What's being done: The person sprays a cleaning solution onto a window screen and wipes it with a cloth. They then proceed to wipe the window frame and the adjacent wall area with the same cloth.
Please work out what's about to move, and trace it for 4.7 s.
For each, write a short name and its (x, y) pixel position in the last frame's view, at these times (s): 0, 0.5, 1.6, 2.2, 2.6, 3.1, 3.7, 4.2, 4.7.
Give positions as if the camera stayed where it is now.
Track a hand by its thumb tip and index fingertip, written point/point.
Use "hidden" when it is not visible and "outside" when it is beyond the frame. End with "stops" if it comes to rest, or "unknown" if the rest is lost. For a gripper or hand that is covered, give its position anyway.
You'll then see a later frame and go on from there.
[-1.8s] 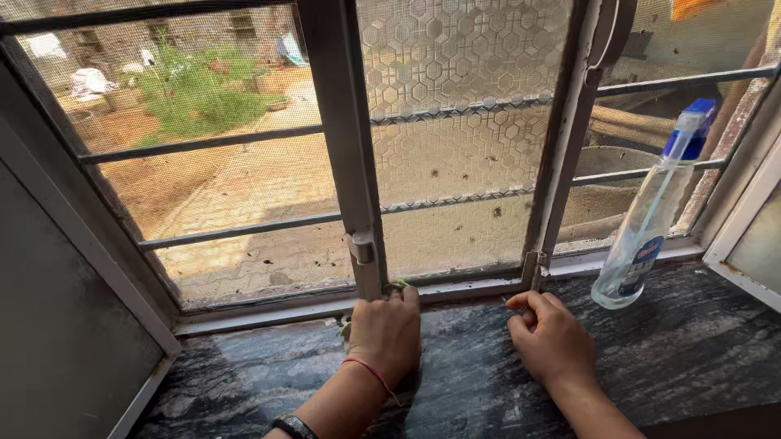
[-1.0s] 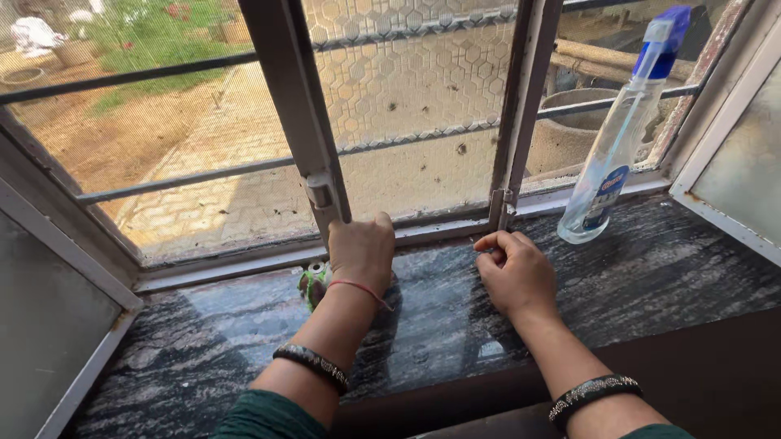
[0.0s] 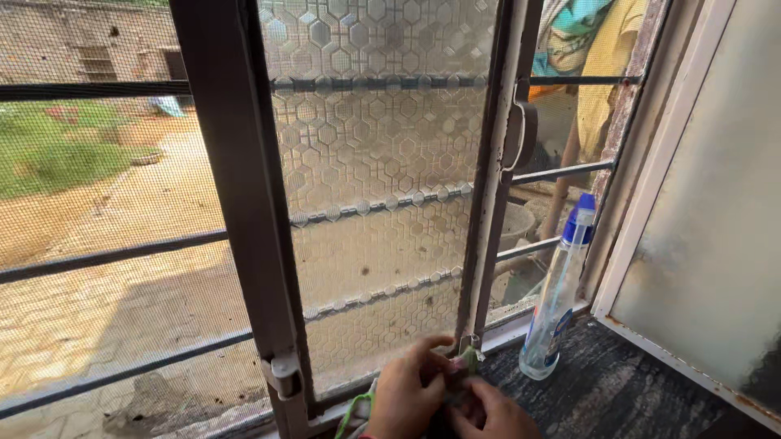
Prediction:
grey cloth with green trim: (454, 376) (481, 262) (447, 328) (447, 350) (447, 354) (449, 354) (445, 363) (448, 355) (443, 357)
left hand: (437, 379)/(446, 344) (422, 333)/(438, 300) (405, 342)/(423, 306) (411, 352)/(432, 321) (409, 351)/(433, 327) (420, 354)/(437, 330) (415, 350)/(431, 331) (420, 357)/(432, 330) (415, 358)/(430, 334)
right hand: (453, 409)/(452, 380) (467, 275)/(473, 259) (420, 371)/(419, 332) (415, 386)/(417, 366) (418, 386)/(420, 371) (419, 395)/(413, 379) (415, 398)/(416, 386) (413, 401)/(412, 386) (419, 393)/(416, 373)

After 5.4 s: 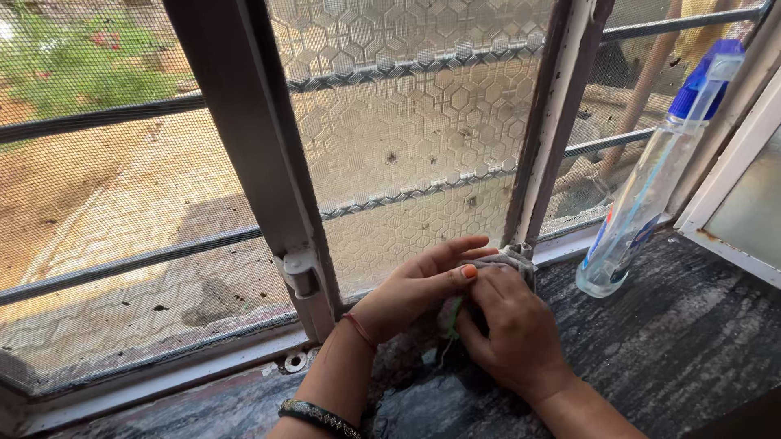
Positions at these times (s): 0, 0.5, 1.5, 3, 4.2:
grey cloth with green trim: (494, 271) (479, 302) (440, 204) (463, 217) outside
left hand: (468, 268)/(486, 240) (482, 268)/(483, 252) (468, 253)/(451, 197) (493, 287)/(479, 229) outside
right hand: (457, 309)/(462, 286) (489, 289)/(494, 260) (498, 285)/(524, 236) (512, 267)/(510, 251) outside

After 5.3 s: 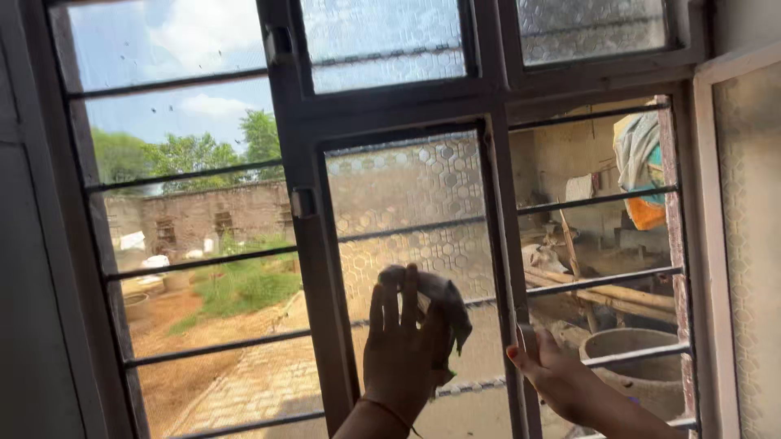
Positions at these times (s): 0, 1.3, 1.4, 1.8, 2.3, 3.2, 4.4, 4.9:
grey cloth with green trim: (433, 299) (455, 212) (421, 213) (377, 227) (483, 280) (474, 338) (492, 385) (474, 392)
left hand: (452, 378)/(443, 298) (466, 253)/(469, 218) (438, 256)/(438, 216) (410, 263)/(398, 229) (511, 322)/(505, 276) (497, 386)/(488, 334) (522, 438)/(508, 378) outside/(485, 400)
right hand: (509, 345)/(525, 335) (519, 255)/(520, 260) (513, 254)/(513, 257) (504, 260)/(511, 263) (521, 275)/(524, 270) (523, 321)/(529, 319) (551, 381)/(548, 360) (550, 389)/(553, 369)

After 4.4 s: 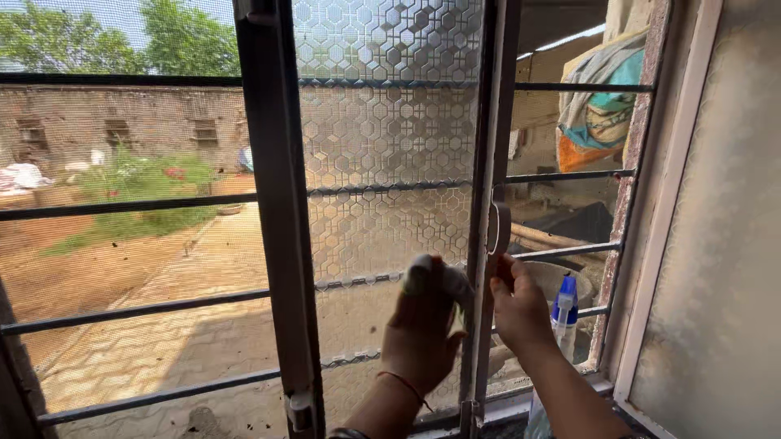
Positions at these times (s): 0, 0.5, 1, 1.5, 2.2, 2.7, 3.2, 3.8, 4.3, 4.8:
grey cloth with green trim: (439, 280) (419, 288) (366, 310) (453, 354) (441, 430) (427, 424) (444, 427) (447, 429) stops
left hand: (464, 328)/(457, 274) (423, 354)/(429, 295) (366, 353)/(389, 301) (440, 410)/(469, 358) outside outside/(425, 438) outside/(439, 426) outside/(445, 421) (449, 428)/(446, 406) (445, 432)/(454, 407)
right hand: (495, 277)/(494, 258) (492, 284)/(496, 266) (482, 287)/(491, 257) (490, 426)/(487, 376) (474, 431)/(475, 418) outside/(482, 413) (469, 438)/(473, 418) (475, 429)/(475, 416) stops

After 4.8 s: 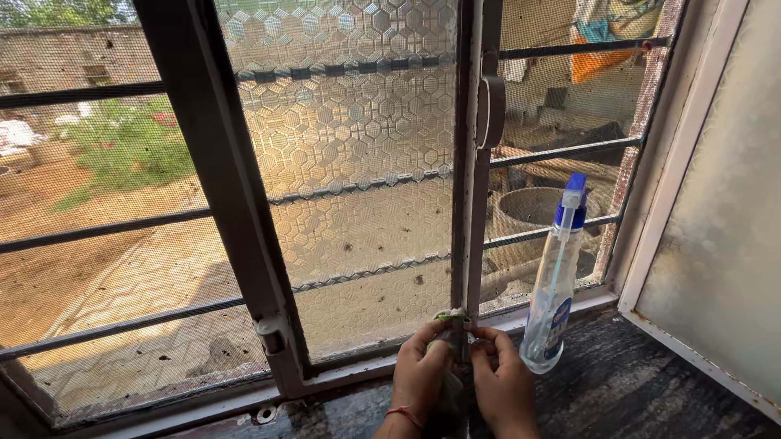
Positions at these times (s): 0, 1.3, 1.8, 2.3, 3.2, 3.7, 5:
grey cloth with green trim: (449, 339) (443, 342) (449, 344) (448, 355) (439, 345) (449, 340) (457, 352)
left hand: (443, 345)/(453, 321) (442, 361)/(439, 350) (448, 365)/(442, 331) (447, 364)/(452, 325) (423, 334)/(431, 326) (447, 336)/(443, 331) (426, 331)/(453, 340)

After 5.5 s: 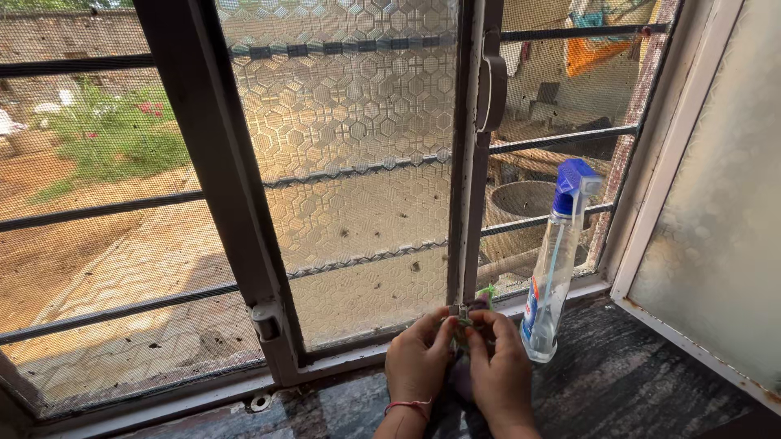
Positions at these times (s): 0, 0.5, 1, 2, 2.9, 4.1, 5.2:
grey cloth with green trim: (471, 323) (470, 324) (469, 326) (472, 327) (467, 355) hidden hidden
left hand: (452, 320)/(445, 311) (448, 321)/(444, 313) (440, 322)/(443, 319) (451, 324)/(449, 321) (448, 331)/(443, 342) unknown
right hand: (468, 332)/(473, 320) (464, 336)/(467, 319) (457, 344)/(461, 318) (456, 356)/(457, 340) (444, 384)/(443, 351) unknown

